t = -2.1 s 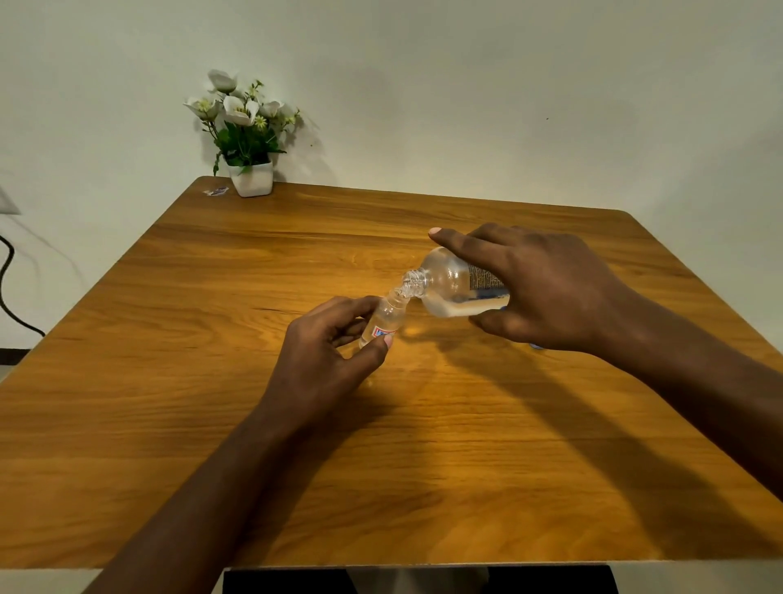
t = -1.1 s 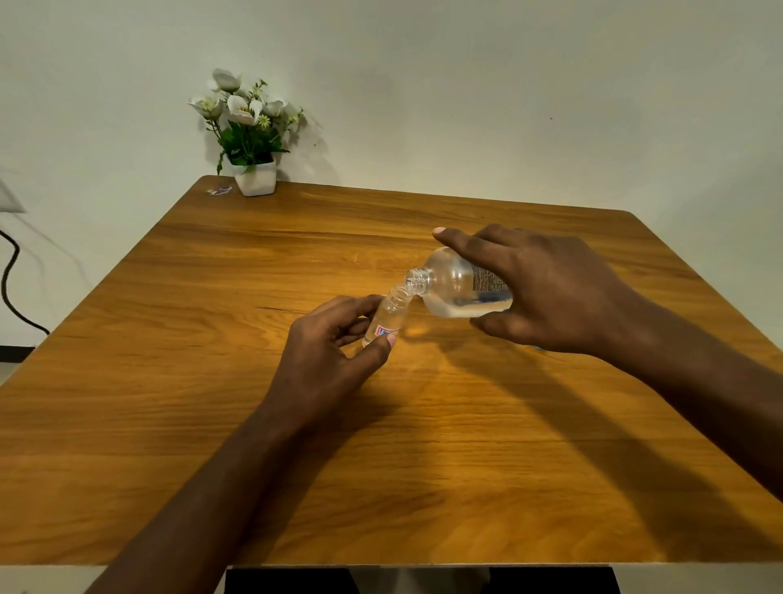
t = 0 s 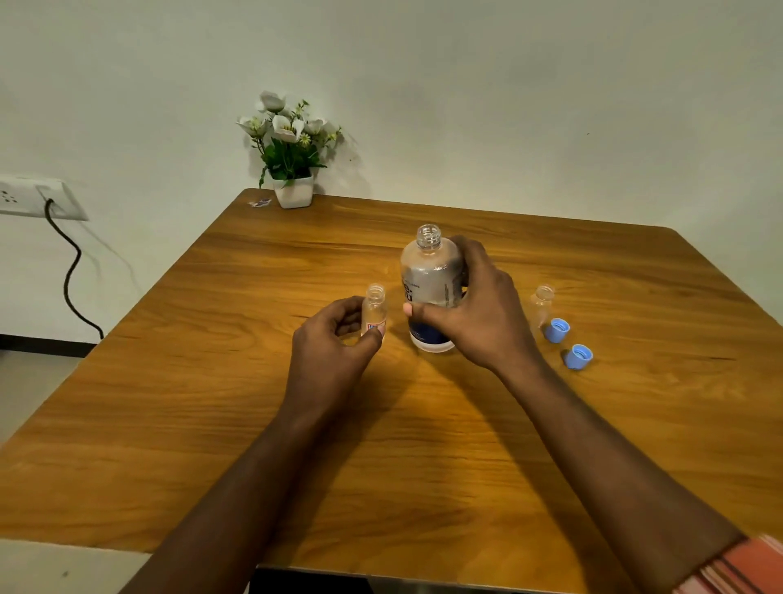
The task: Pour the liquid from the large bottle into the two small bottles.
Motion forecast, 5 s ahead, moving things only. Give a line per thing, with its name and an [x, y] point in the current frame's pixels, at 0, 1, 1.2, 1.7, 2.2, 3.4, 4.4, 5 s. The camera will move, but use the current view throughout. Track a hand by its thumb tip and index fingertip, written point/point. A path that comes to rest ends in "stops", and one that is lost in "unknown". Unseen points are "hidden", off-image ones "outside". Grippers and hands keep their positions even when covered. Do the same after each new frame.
large clear bottle with blue label: [432, 291] [439, 298] [465, 314] [584, 350] [649, 349] [503, 314] [487, 310] [491, 306]
small clear bottle: [538, 309] [538, 309] [538, 309] [538, 309] [538, 309] [407, 332] [408, 338] [410, 340]
left hand: [382, 329]/[373, 293] [372, 316]/[353, 279] [399, 327]/[402, 304] [503, 337]/[499, 305] [543, 326]/[513, 283] [415, 347]/[405, 304] [422, 349]/[417, 302] [422, 352]/[420, 303]
right hand: [400, 306]/[440, 238] [407, 309]/[454, 248] [434, 322]/[484, 257] [552, 354]/[629, 297] [614, 345]/[693, 307] [473, 343]/[513, 265] [482, 345]/[473, 264] [492, 340]/[477, 263]

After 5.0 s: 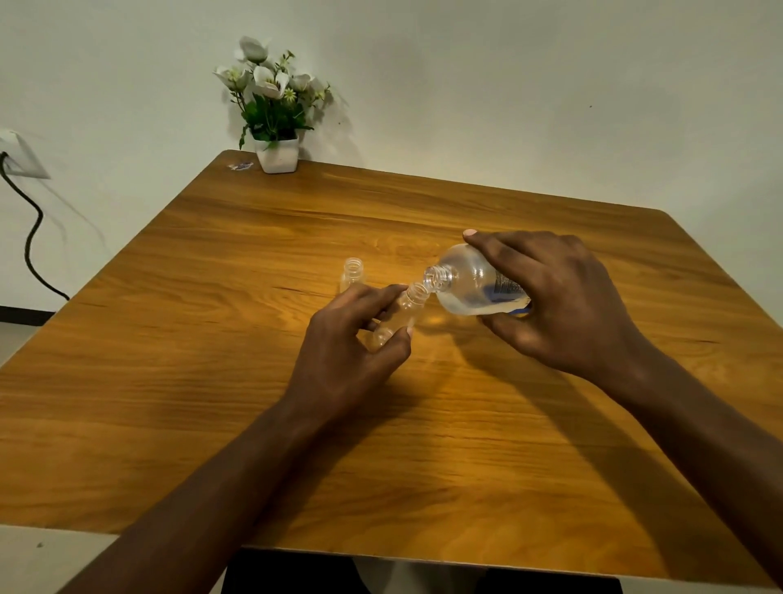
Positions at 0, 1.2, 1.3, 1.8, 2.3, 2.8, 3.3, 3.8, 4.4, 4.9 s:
right hand: [483, 317]/[472, 235] [485, 305]/[470, 229] stops

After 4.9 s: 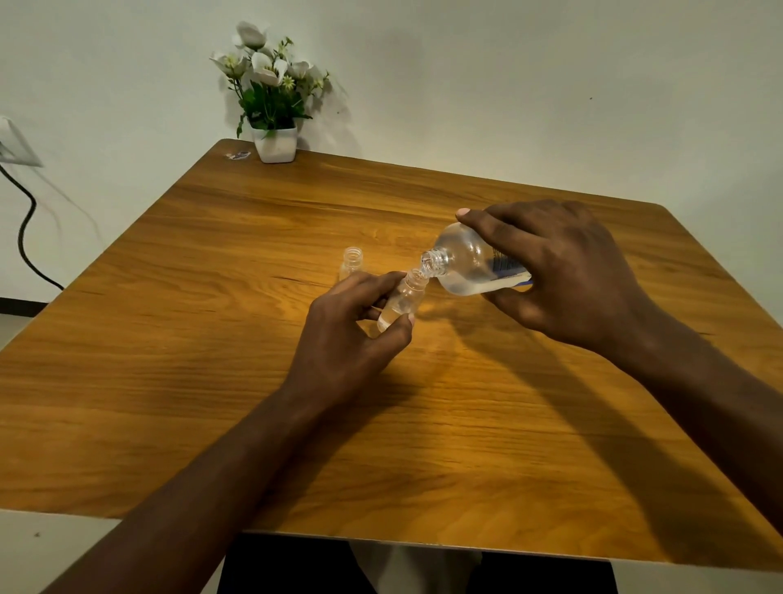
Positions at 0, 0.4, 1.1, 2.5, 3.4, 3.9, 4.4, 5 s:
large clear bottle with blue label: [482, 260] [483, 259] [482, 260] [482, 262] [483, 260] [483, 260] [474, 270] [442, 249]
small clear bottle: [401, 301] [401, 301] [402, 300] [401, 303] [402, 303] [402, 303] [399, 297] [385, 293]
left hand: [409, 315]/[409, 268] [409, 315]/[408, 267] [410, 314]/[410, 268] [411, 317]/[412, 269] [412, 315]/[414, 268] [413, 315]/[414, 270] [409, 312]/[412, 269] [397, 309]/[392, 264]
right hand: [485, 291]/[468, 213] [487, 290]/[468, 211] [483, 289]/[466, 212] [484, 293]/[468, 215] [485, 292]/[467, 213] [485, 291]/[469, 212] [466, 304]/[470, 220] [411, 266]/[458, 197]

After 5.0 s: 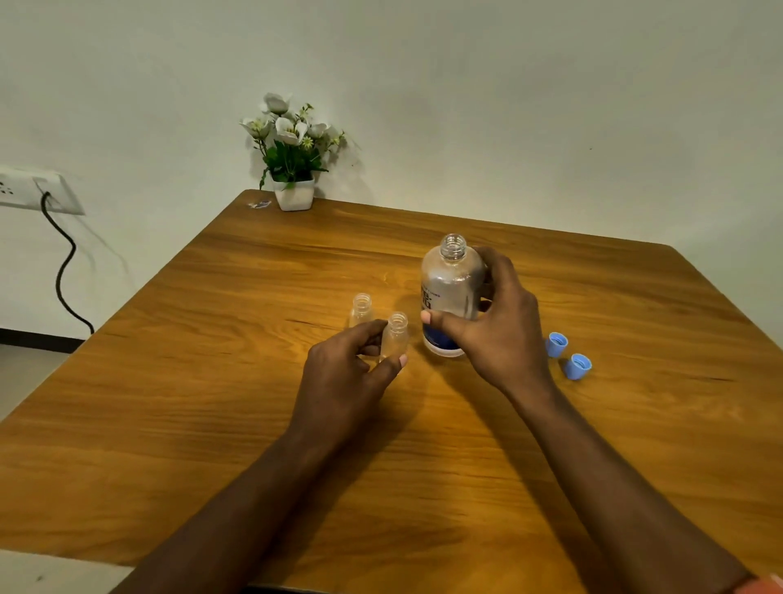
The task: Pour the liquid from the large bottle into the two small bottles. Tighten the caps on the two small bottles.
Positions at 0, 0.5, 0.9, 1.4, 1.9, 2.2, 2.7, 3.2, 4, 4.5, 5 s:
large clear bottle with blue label: [449, 298] [421, 275] [425, 271] stops
light blue cap: [577, 366] [577, 366] [577, 366] [577, 366] [582, 370] [580, 369] [487, 368] [420, 314] stops
left hand: [405, 357]/[400, 313] [401, 363]/[394, 317] [405, 364]/[384, 312] [403, 363]/[374, 315] [403, 363]/[378, 317] [404, 363]/[377, 319] [402, 362]/[381, 318] [403, 357]/[394, 321] [404, 357]/[399, 319] stops
right hand: [419, 314]/[464, 248] [392, 284]/[439, 233] [405, 299]/[468, 243] [610, 373]/[619, 348] [560, 374]/[588, 351] [564, 367]/[577, 356] [473, 372]/[486, 359] [417, 330]/[406, 284] [421, 323]/[395, 295] [427, 319]/[402, 287] [422, 321]/[406, 287]

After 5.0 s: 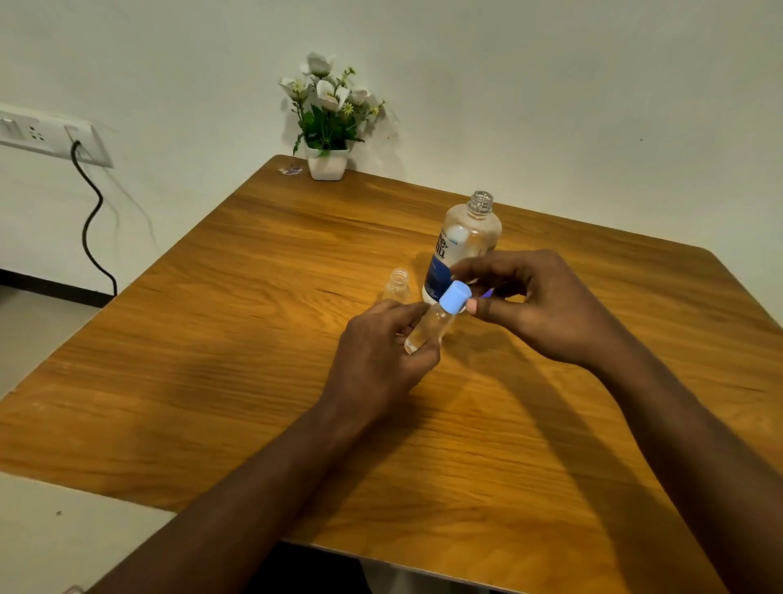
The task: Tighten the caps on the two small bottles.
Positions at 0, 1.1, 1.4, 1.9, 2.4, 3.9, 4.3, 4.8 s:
small clear bottle with sticker: [395, 288] [395, 288] [395, 288] [395, 288] [395, 288] [395, 288] [397, 298] [406, 305]
small clear bottle: [429, 327] [435, 329] [434, 329] [433, 327] [432, 327] [365, 289] stops
light blue cap: [455, 296] [457, 297] [457, 301] [457, 300] [450, 300] [365, 264] stops
left hand: [439, 338]/[437, 299] [444, 339]/[444, 301] [444, 339]/[440, 301] [443, 340]/[442, 305] [441, 338]/[445, 309] [402, 305]/[379, 277] [412, 301]/[382, 278] [424, 306]/[397, 285]
right hand: [461, 300]/[448, 264] [446, 302]/[447, 275] [457, 308]/[444, 275] [453, 306]/[445, 277] [445, 304]/[436, 275] [612, 344]/[614, 334] [617, 352]/[615, 337] [579, 340]/[606, 325]

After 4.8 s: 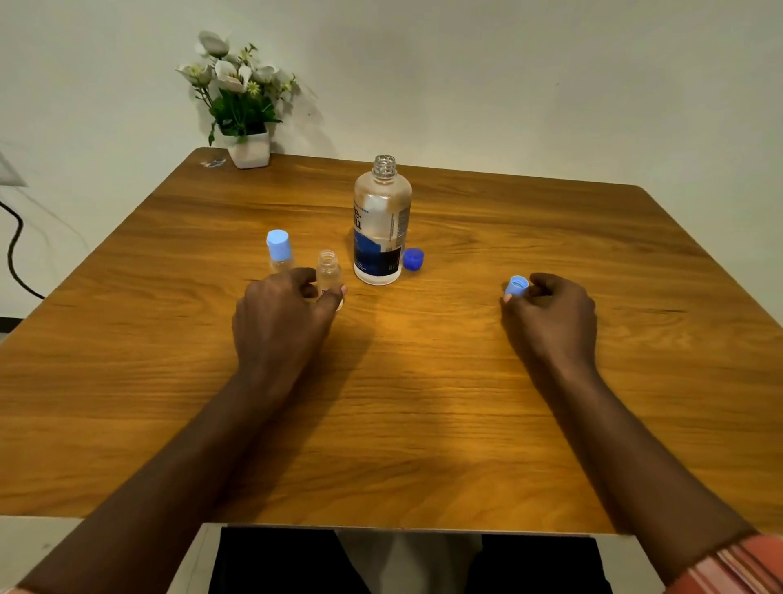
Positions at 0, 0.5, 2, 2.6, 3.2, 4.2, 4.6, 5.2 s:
small clear bottle with sticker: [329, 279] [383, 292] [374, 306] [372, 306] [373, 307] [375, 309] [360, 307] [308, 299]
light blue cap: [516, 287] [502, 289] [392, 272] [391, 273] [391, 275] [393, 275] [374, 277] [313, 271]
left hand: [345, 278]/[319, 262] [398, 295]/[371, 273] [393, 309]/[385, 279] [391, 312]/[384, 285] [393, 311]/[386, 290] [394, 312]/[388, 293] [380, 306]/[372, 292] [327, 300]/[315, 288]
right hand: [507, 288]/[534, 270] [492, 288]/[500, 282] [387, 266]/[378, 227] [400, 275]/[381, 246] [389, 282]/[386, 249] [393, 285]/[380, 247] [375, 284]/[365, 250] [327, 281]/[333, 244]

